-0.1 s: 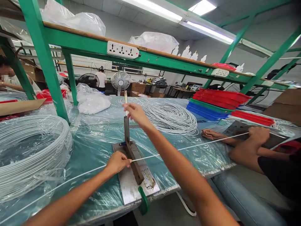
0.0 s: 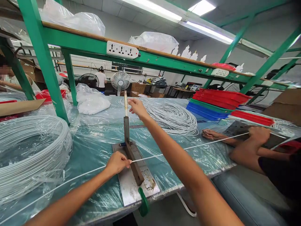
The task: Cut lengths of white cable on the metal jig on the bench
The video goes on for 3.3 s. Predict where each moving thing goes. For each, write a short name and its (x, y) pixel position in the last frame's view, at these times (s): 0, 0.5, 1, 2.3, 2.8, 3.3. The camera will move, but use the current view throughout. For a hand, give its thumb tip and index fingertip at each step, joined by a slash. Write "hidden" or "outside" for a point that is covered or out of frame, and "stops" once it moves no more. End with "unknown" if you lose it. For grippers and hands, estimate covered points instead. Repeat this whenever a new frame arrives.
cutter lever with wooden handle: (126, 115) (127, 114) hidden (160, 177) (133, 116) (124, 115)
white cable: (132, 161) (132, 161) (131, 161) (128, 157) (119, 180) (106, 162)
left hand: (131, 161)/(128, 168) (131, 161)/(128, 167) (130, 161)/(128, 167) (130, 157)/(127, 167) (120, 181)/(120, 190) (106, 161)/(110, 170)
right hand: (127, 102)/(125, 103) (127, 91)/(124, 97) unknown

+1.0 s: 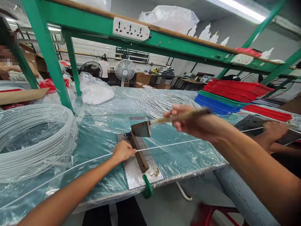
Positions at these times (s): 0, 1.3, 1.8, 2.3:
cutter lever with wooden handle: hidden (168, 167) (143, 104) (131, 104)
white cable: (137, 151) (135, 147) (128, 167) (115, 151)
left hand: (136, 150)/(134, 156) (137, 146)/(133, 156) (129, 169)/(128, 177) (116, 149)/(119, 159)

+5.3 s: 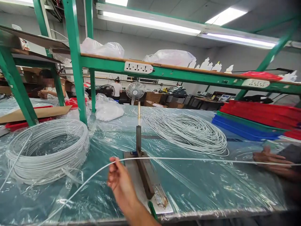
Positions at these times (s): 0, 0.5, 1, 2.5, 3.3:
cutter lever with wooden handle: (139, 126) (139, 126) (139, 126) (170, 178) hidden
white cable: (120, 160) (121, 170) (141, 169) (144, 168) (146, 165)
right hand: (117, 156)/(112, 161) (89, 167)/(82, 177) (130, 142)/(128, 145) (174, 190)/(165, 177) unknown

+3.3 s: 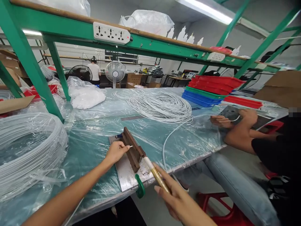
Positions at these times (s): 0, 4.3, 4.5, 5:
white cable: (129, 147) (137, 150) (130, 152) (130, 152)
left hand: (130, 146)/(124, 152) (130, 151)/(129, 159) (129, 152)/(127, 159) (129, 151)/(126, 159)

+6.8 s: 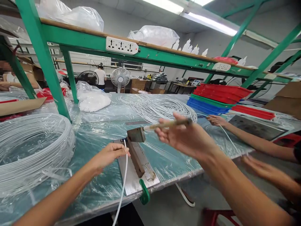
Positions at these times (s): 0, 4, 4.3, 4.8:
cutter lever with wooden handle: (151, 127) (126, 113) stops
white cable: (127, 157) (135, 159) (136, 156) (135, 153)
left hand: (131, 149)/(129, 157) (133, 163)/(133, 161) (134, 156)/(133, 162) (136, 151)/(130, 158)

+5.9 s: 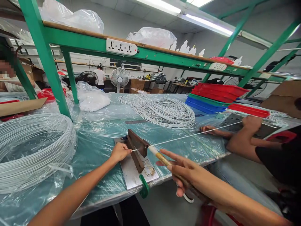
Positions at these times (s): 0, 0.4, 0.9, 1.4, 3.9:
cutter lever with wooden handle: (157, 153) (157, 159) (155, 164) (134, 109) (130, 109)
white cable: (133, 151) (132, 151) (133, 148) (118, 146) (98, 158)
left hand: (132, 150)/(126, 153) (132, 150)/(127, 153) (134, 146)/(128, 152) (124, 137)/(121, 142) unknown
right hand: (165, 165)/(159, 149) (161, 171)/(154, 160) (161, 184)/(157, 166) (142, 85)/(134, 93) (92, 147)/(79, 163)

